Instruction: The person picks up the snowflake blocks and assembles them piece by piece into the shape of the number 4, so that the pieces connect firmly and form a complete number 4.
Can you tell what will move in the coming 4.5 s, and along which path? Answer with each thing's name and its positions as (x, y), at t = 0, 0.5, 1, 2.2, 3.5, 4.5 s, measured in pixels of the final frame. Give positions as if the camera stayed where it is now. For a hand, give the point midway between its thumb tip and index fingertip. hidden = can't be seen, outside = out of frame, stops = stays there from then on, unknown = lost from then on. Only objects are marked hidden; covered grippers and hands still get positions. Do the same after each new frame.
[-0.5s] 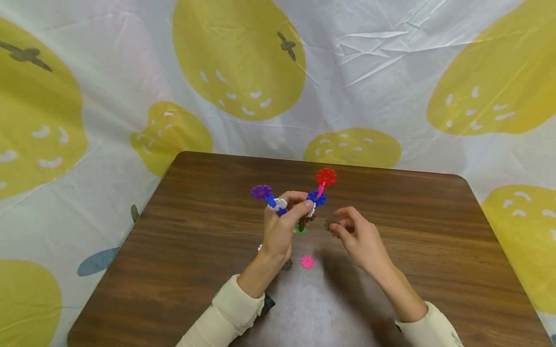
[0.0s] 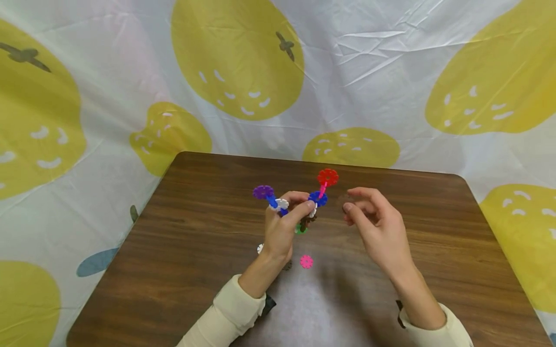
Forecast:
brown snowflake block: (349, 200) (339, 201) (334, 201) (332, 203) (327, 202) (327, 204)
right hand: (345, 198) (342, 195) (338, 195) (335, 198) (332, 199) (303, 226)

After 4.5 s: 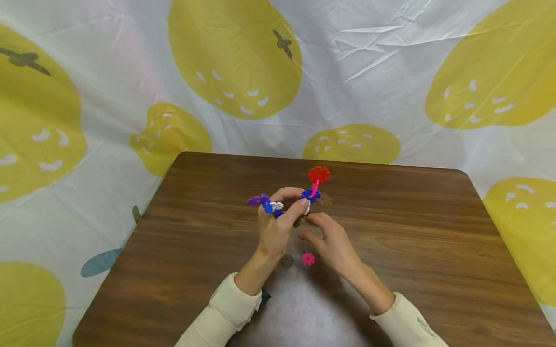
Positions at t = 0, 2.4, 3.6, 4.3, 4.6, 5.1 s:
multicolored snowflake block assembly: (293, 205) (289, 204) (288, 195) (294, 194) (297, 193) (300, 193)
red snowflake block: (320, 174) (316, 176) (306, 160) (310, 155) (313, 154) (318, 154)
brown snowflake block: (325, 200) (321, 200) (316, 187) (323, 182) (327, 182) (330, 183)
white snowflake block: hidden hidden (340, 190) (349, 181) (344, 182) (343, 182)
left hand: (308, 197) (304, 197) (301, 187) (305, 183) (309, 183) (312, 182)
right hand: (303, 224) (283, 233) (340, 188) (352, 180) (348, 181) (347, 181)

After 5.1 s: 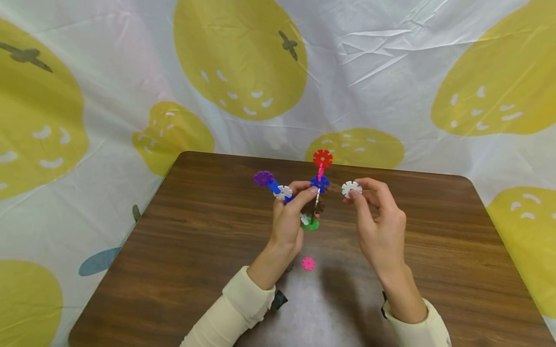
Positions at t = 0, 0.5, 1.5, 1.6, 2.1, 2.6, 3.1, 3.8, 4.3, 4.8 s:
multicolored snowflake block assembly: (303, 198) (304, 199) (304, 200) (303, 200) (301, 200) (300, 200) (306, 200) (315, 186) (320, 182) (323, 178)
red snowflake block: (322, 158) (325, 161) (323, 163) (323, 163) (322, 165) (321, 166) (332, 171) (357, 176) (366, 178) (376, 175)
brown snowflake block: (334, 188) (335, 189) (334, 192) (333, 192) (330, 192) (329, 193) (334, 201) (337, 198) (341, 196) (348, 191)
white snowflake block: (351, 190) (350, 191) (347, 193) (347, 193) (343, 195) (341, 197) (343, 205) (341, 207) (341, 204) (347, 199)
left hand: (316, 187) (318, 188) (318, 191) (317, 191) (315, 192) (313, 193) (317, 195) (323, 183) (325, 179) (285, 163)
right hand: (352, 186) (351, 188) (347, 191) (347, 191) (351, 191) (352, 195) (346, 204) (343, 208) (345, 205) (349, 202)

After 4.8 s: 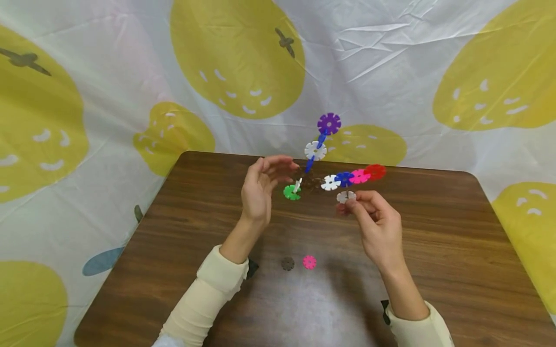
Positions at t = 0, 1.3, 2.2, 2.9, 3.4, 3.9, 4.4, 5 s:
multicolored snowflake block assembly: (321, 176) (312, 171) (310, 174) (289, 176) (287, 176) (290, 176) stops
red snowflake block: (375, 173) (365, 172) (363, 180) (340, 182) (338, 181) (342, 181) stops
brown snowflake block: (347, 189) (333, 186) (328, 190) (308, 193) (306, 192) (309, 192) stops
white snowflake block: (346, 197) (331, 193) (327, 196) (307, 197) stops
pink snowflake block: (309, 262) (309, 262) (309, 262) (309, 262) (309, 262) (307, 262) (320, 244) (371, 196)
left hand: (283, 161) (322, 179) (317, 182) (298, 185) (295, 185) (298, 185) stops
right hand: (348, 200) (334, 196) (332, 199) (324, 229) (313, 250) (309, 259) (324, 237) (373, 191)

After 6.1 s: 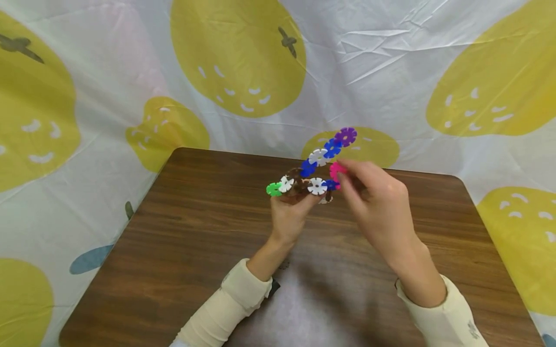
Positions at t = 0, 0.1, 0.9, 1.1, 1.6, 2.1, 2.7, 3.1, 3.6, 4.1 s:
multicolored snowflake block assembly: (310, 177) (311, 177) (304, 174) (304, 174) (306, 172) (297, 171) stops
brown snowflake block: (328, 195) (329, 194) (322, 192) (321, 192) (324, 191) (313, 188) stops
white snowflake block: (326, 200) (326, 199) (319, 196) (318, 198) (321, 196) (312, 194) stops
pink snowflake block: (337, 172) (336, 171) (323, 170) (323, 171) (328, 170) (318, 169) stops
right hand: (338, 170) (336, 170) (325, 170) (324, 172) (329, 171) (363, 179) (322, 219) (307, 238) (286, 252) (288, 251)

